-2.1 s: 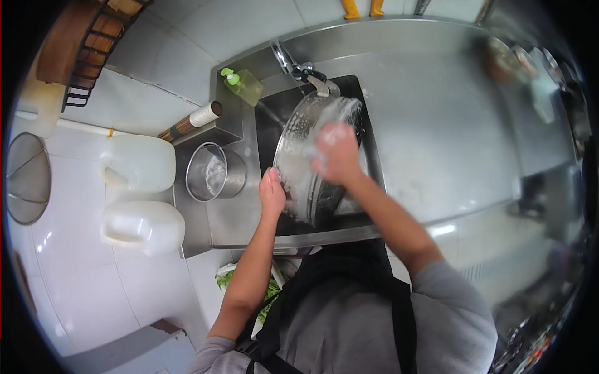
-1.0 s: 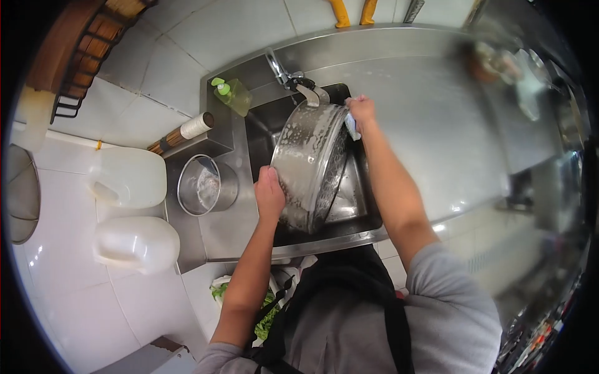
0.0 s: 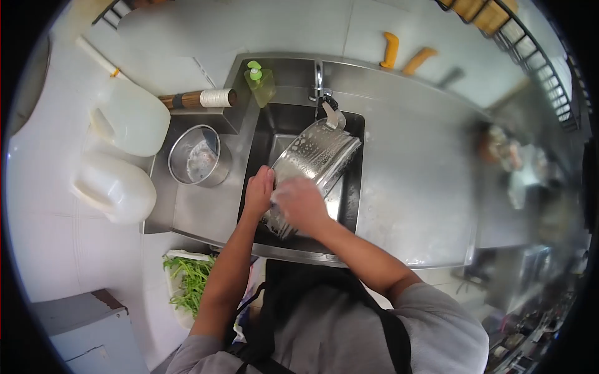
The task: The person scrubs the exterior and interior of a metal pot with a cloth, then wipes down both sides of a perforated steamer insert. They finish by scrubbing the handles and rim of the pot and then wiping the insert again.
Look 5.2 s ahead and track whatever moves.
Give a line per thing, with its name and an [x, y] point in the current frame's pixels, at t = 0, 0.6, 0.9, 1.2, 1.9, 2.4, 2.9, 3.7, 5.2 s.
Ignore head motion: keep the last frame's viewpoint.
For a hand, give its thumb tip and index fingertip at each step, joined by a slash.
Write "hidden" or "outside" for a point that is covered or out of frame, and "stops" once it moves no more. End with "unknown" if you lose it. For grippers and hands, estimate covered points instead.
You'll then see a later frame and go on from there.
perforated steel steamer pot: [314, 168] [291, 179] [292, 185] [309, 182] [337, 192] [349, 193] [356, 194] [348, 182] [321, 191]
light blue cloth: [281, 194] [288, 177] [303, 141] [341, 133] [335, 170] [359, 177] [354, 182] [368, 133] [344, 137]
left hand: [270, 167]/[270, 173] [292, 215]/[286, 215] [289, 217]/[283, 217] [294, 219]/[288, 219] [349, 127]/[326, 107] [353, 155]/[337, 142] [360, 165]/[343, 157] [347, 146]/[335, 136] [291, 170]/[283, 159]
right hand: [281, 201]/[278, 198] [288, 191]/[289, 171] [308, 151]/[310, 140] [337, 140]/[336, 128] [341, 176]/[343, 161] [355, 188]/[355, 170] [352, 200]/[348, 183] [366, 135]/[368, 131] [343, 147]/[341, 117]

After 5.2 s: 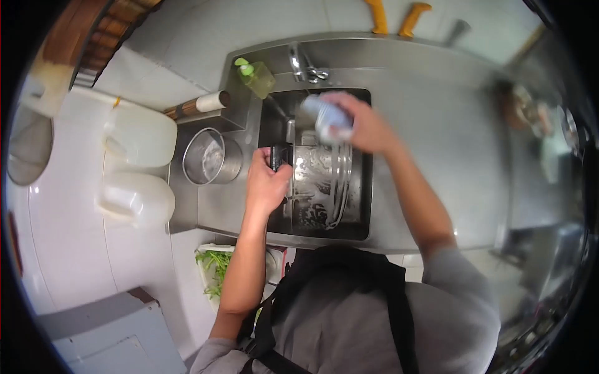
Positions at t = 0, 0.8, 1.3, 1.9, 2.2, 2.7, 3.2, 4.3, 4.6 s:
perforated steel steamer pot: [316, 178] [305, 178] [302, 174] [311, 158] [295, 166] [282, 167] [283, 164] [269, 173] [270, 167]
light blue cloth: [328, 119] [308, 131] [314, 117] [279, 187] [325, 127] [302, 129] [286, 214] [312, 123] [311, 97]
left hand: [281, 160]/[274, 150] [279, 192]/[275, 189] [271, 194]/[268, 189] [272, 198]/[267, 193] [259, 213]/[255, 207] [248, 214]/[238, 201] [239, 214]/[231, 198] [239, 214]/[236, 209] [236, 215]/[232, 209]
right hand: [328, 129]/[322, 98] [315, 148]/[293, 136] [312, 133]/[295, 124] [291, 196]/[270, 180] [329, 128]/[316, 117] [297, 131]/[290, 126] [293, 218]/[286, 213] [303, 109]/[306, 110] [309, 95]/[313, 93]

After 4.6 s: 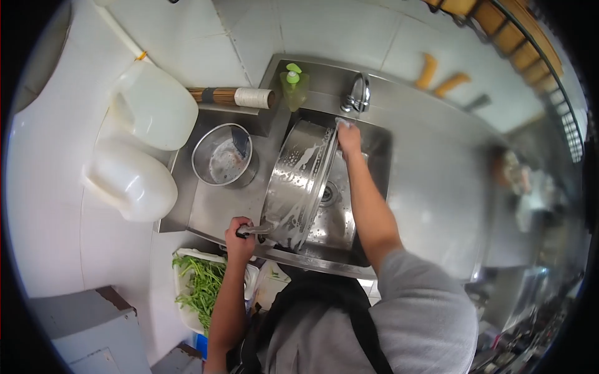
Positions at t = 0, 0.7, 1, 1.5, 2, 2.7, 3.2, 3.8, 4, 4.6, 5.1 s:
perforated steel steamer pot: [299, 184] [292, 183] [298, 182] [292, 183] [297, 184] [319, 188] [324, 190] [329, 182] [329, 187] stops
light blue cloth: [342, 124] [328, 153] [352, 132] [343, 140] [347, 136] [308, 120] [307, 140] [332, 196] [349, 117] [406, 214] [421, 272]
left hand: [251, 227]/[249, 220] [248, 224]/[246, 222] [251, 220]/[248, 221] [246, 221]/[245, 221] [252, 226]/[250, 222] [277, 236]/[272, 227] [284, 249]/[282, 242] [286, 253]/[286, 244] [289, 254]/[288, 245] [287, 176]/[279, 174] [307, 120]/[311, 128]
right hand: [341, 123]/[342, 121] [327, 160]/[324, 151] [352, 135]/[352, 127] [343, 144]/[341, 134] [348, 143]/[345, 135] [304, 120]/[307, 119] [307, 148]/[299, 138] [329, 204]/[327, 179] [334, 130]/[338, 129] [403, 220]/[412, 203] [425, 273]/[432, 261]

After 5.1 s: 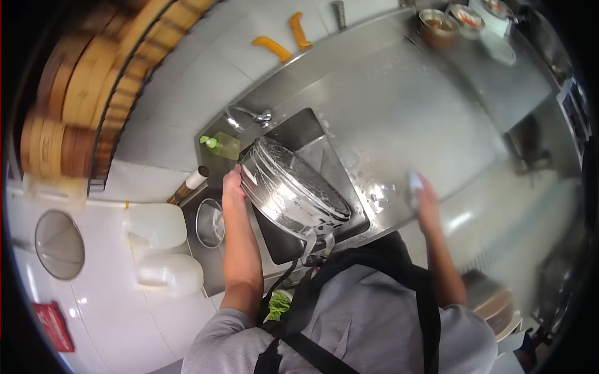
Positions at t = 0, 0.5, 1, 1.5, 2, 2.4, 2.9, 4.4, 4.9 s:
perforated steel steamer pot: [295, 190] [257, 207] [247, 210] [231, 202] [287, 186] [288, 198] [297, 186] [292, 181] [287, 187]
light blue cloth: [414, 189] [422, 193] [417, 175] [351, 126] [202, 187] [212, 228] [207, 229] [278, 183] [296, 217]
left hand: [236, 160]/[244, 162] [202, 194]/[212, 190] [199, 200]/[202, 197] [217, 257]/[218, 251] [273, 226]/[278, 230] [263, 220]/[267, 220] [272, 230]/[277, 229] [268, 213]/[272, 215] [253, 179]/[256, 184]
right hand: [417, 187]/[417, 171] [427, 186]/[425, 171] [420, 166]/[417, 152] [352, 119]/[341, 101] [199, 191]/[188, 176] [209, 233]/[206, 226] [212, 229]/[203, 224] [281, 194]/[267, 180] [298, 224]/[293, 211]

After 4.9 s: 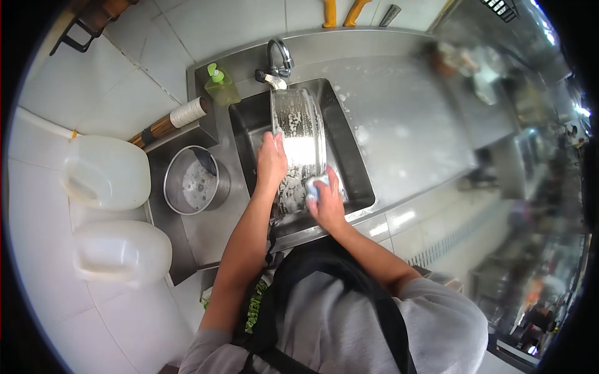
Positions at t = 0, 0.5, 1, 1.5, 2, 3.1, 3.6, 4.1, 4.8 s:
perforated steel steamer pot: [299, 151] [298, 161] [299, 149] [299, 146] [337, 142] [332, 152] [350, 151] [356, 149] [343, 151]
light blue cloth: [315, 186] [308, 102] [331, 185] [299, 90] [317, 134] [345, 104] [353, 128] [359, 122] [359, 176]
left hand: [279, 131]/[275, 138] [282, 152]/[280, 156] [281, 131]/[275, 135] [283, 144]/[278, 146] [315, 173]/[317, 165] [337, 186]/[327, 186] [349, 95]/[334, 78] [349, 93]/[339, 74] [340, 96]/[333, 76]
right hand: [313, 195]/[316, 178] [308, 105]/[312, 95] [328, 190]/[333, 173] [304, 91]/[301, 87] [318, 151]/[311, 139] [343, 107]/[347, 89] [349, 133]/[351, 122] [352, 128]/[352, 115] [359, 181]/[364, 165]

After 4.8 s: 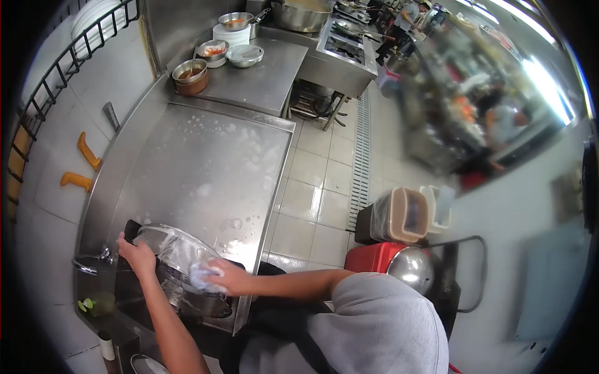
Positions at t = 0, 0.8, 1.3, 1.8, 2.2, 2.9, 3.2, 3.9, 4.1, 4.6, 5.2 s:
perforated steel steamer pot: [183, 266] [162, 260] [159, 254] [157, 259] [164, 256] [165, 298] [165, 313] [153, 338] [154, 322] [204, 172] [179, 177]
light blue cloth: [206, 276] [181, 252] [188, 224] [174, 218] [126, 238] [116, 265] [172, 321] [261, 205] [272, 187] [293, 140] [232, 151]
left hand: [137, 239]/[119, 231] [164, 259]/[136, 243] [166, 261]/[132, 245] [170, 264]/[129, 258] [173, 267]/[133, 261] [209, 344]/[188, 341] [226, 357]/[213, 353] outside outside [213, 325]/[185, 313] [209, 261]/[199, 256]
right hand: [211, 277]/[198, 267] [194, 255]/[179, 261] [200, 236]/[184, 234] [181, 222]/[165, 218] [129, 241]/[122, 243] [118, 268]/[116, 267] [178, 323]/[171, 324] [262, 201]/[250, 193] [272, 182]/[262, 173] [297, 137]/[285, 129] [238, 149]/[223, 137]

